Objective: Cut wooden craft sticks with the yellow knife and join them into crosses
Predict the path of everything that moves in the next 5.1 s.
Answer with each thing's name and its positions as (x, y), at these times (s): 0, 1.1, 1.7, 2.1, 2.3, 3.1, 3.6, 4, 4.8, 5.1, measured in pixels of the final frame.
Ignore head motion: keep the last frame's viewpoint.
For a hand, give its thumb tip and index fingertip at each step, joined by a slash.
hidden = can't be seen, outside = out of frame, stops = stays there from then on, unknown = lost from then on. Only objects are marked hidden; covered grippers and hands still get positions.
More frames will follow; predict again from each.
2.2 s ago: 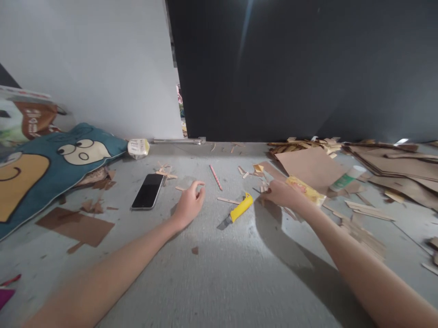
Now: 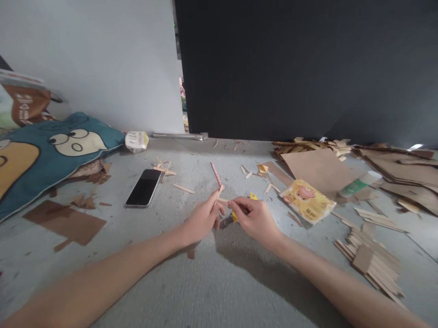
short wooden craft stick: (220, 192) (217, 193) (215, 192) (217, 194) (218, 194) (220, 196) (219, 198) (208, 188) (220, 196) (222, 198)
short wooden craft stick: (224, 200) (223, 200) (224, 200) (223, 201) (225, 201) (225, 199) (227, 201) (213, 187) (225, 195) (219, 200)
short wooden craft stick: (229, 201) (229, 201) (229, 201) (229, 201) (229, 201) (229, 201) (229, 201) (227, 201) (235, 175) (225, 185)
left hand: (220, 203)/(225, 187) (219, 195)/(226, 190) (219, 195)/(224, 190) (221, 197)/(225, 190) (221, 197)/(224, 190) (225, 200)/(223, 202) (223, 197)/(221, 202) (212, 188)/(211, 192) (220, 197)/(221, 202) (222, 201)/(224, 205)
right hand: (230, 202)/(232, 216) (231, 201)/(230, 211) (232, 199)/(232, 211) (229, 197)/(228, 210) (231, 197)/(227, 208) (232, 199)/(230, 209) (242, 192)/(235, 194) (234, 203)/(235, 204) (241, 183)/(241, 182) (232, 194)/(228, 193)

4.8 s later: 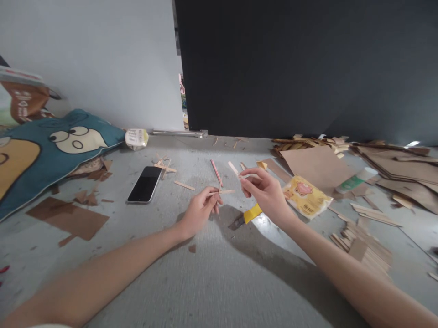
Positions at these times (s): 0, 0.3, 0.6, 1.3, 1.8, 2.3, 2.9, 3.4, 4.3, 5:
short wooden craft stick: (225, 191) (219, 196) (219, 198) (222, 197) (224, 202) (226, 201) (227, 202) (226, 204) hidden hidden
short wooden craft stick: (235, 171) (225, 180) (224, 184) (226, 186) (228, 188) (228, 188) (229, 188) (231, 188) (224, 192) (228, 203)
left hand: (220, 193)/(221, 198) (222, 197)/(224, 201) (222, 197)/(225, 200) (221, 200)/(225, 201) (221, 201)/(227, 204) (220, 200)/(225, 204) (221, 200)/(225, 202) (223, 204)/(225, 206) stops
right hand: (241, 179)/(240, 178) (232, 190)/(228, 189) (232, 192)/(227, 190) (229, 206)/(227, 196) (234, 210)/(226, 209) (239, 207)/(231, 204) (237, 211)/(233, 205) (228, 208)/(222, 187) (230, 209)/(218, 195) (234, 209)/(225, 200)

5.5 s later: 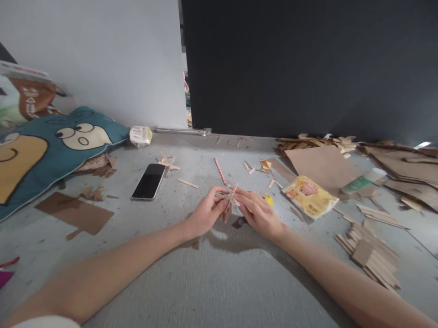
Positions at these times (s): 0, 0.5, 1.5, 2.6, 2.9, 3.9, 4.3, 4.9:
short wooden craft stick: (231, 196) (231, 196) (228, 187) stops
short wooden craft stick: (234, 200) (233, 200) (223, 190) stops
right hand: (240, 206)/(232, 196) (238, 205)/(230, 194) (236, 195)/(231, 200) (234, 197)/(230, 199) (233, 196)/(232, 205) (235, 198)/(225, 201) (235, 198)/(228, 205) (234, 197)/(228, 199)

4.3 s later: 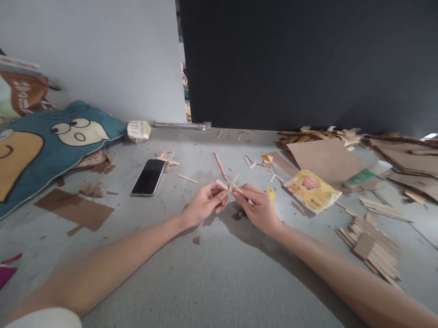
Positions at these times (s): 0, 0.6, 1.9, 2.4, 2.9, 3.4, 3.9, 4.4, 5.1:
short wooden craft stick: (232, 184) (230, 183) (230, 187) (228, 192) (227, 193) (224, 192) (229, 193) (228, 195) (229, 191)
left hand: (230, 192)/(227, 195) (231, 191)/(227, 197) (224, 184)/(224, 180) (229, 189)/(230, 185) (229, 193)/(230, 187) (227, 184)/(226, 187) (233, 196)/(229, 189) (232, 196)/(228, 188) (227, 191)/(235, 186)

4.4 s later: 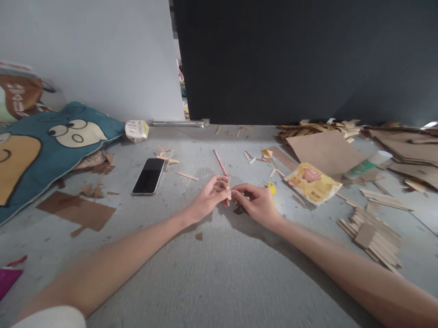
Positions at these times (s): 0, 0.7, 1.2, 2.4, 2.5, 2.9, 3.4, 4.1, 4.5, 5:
left hand: (232, 191)/(229, 184) (228, 187)/(235, 181) (229, 189)/(232, 184) (231, 191)/(233, 187) (231, 191)/(233, 188) (227, 182)/(230, 184) (227, 178)/(223, 184) (227, 181)/(227, 186) (233, 191)/(232, 188) (228, 182)/(224, 182)
right hand: (232, 191)/(229, 195) (235, 186)/(233, 190) (234, 187)/(232, 191) (235, 187)/(232, 192) (235, 187)/(233, 192) (234, 187)/(232, 191) (233, 189)/(235, 193) (234, 188)/(236, 192) (236, 187)/(237, 190) (236, 188)/(236, 186)

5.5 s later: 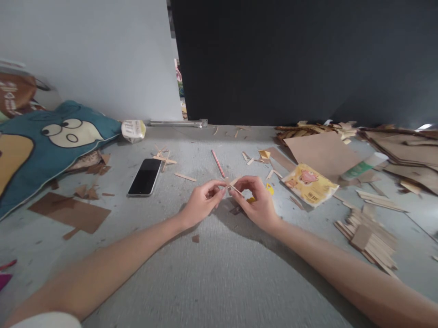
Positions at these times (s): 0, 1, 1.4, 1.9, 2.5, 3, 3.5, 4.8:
short wooden craft stick: (231, 184) (229, 197) (228, 201) (229, 197) (227, 195) (228, 189) (229, 191) (226, 187)
short wooden craft stick: (233, 188) (228, 196) (223, 201) (223, 189) (225, 186) (224, 186) (229, 191) (223, 186)
left hand: (229, 189)/(229, 189) (223, 199)/(229, 191) (223, 198)/(220, 195) (228, 199)/(230, 198) (232, 197)/(224, 206) (231, 198)/(225, 207) (224, 185)/(220, 196) (229, 190)/(228, 188)
right hand: (233, 191)/(235, 185) (237, 203)/(237, 208) (238, 206)/(234, 211) (236, 201)/(235, 203) (235, 192)/(233, 184) (234, 195)/(224, 184) (234, 195)/(225, 187) (234, 193)/(227, 190)

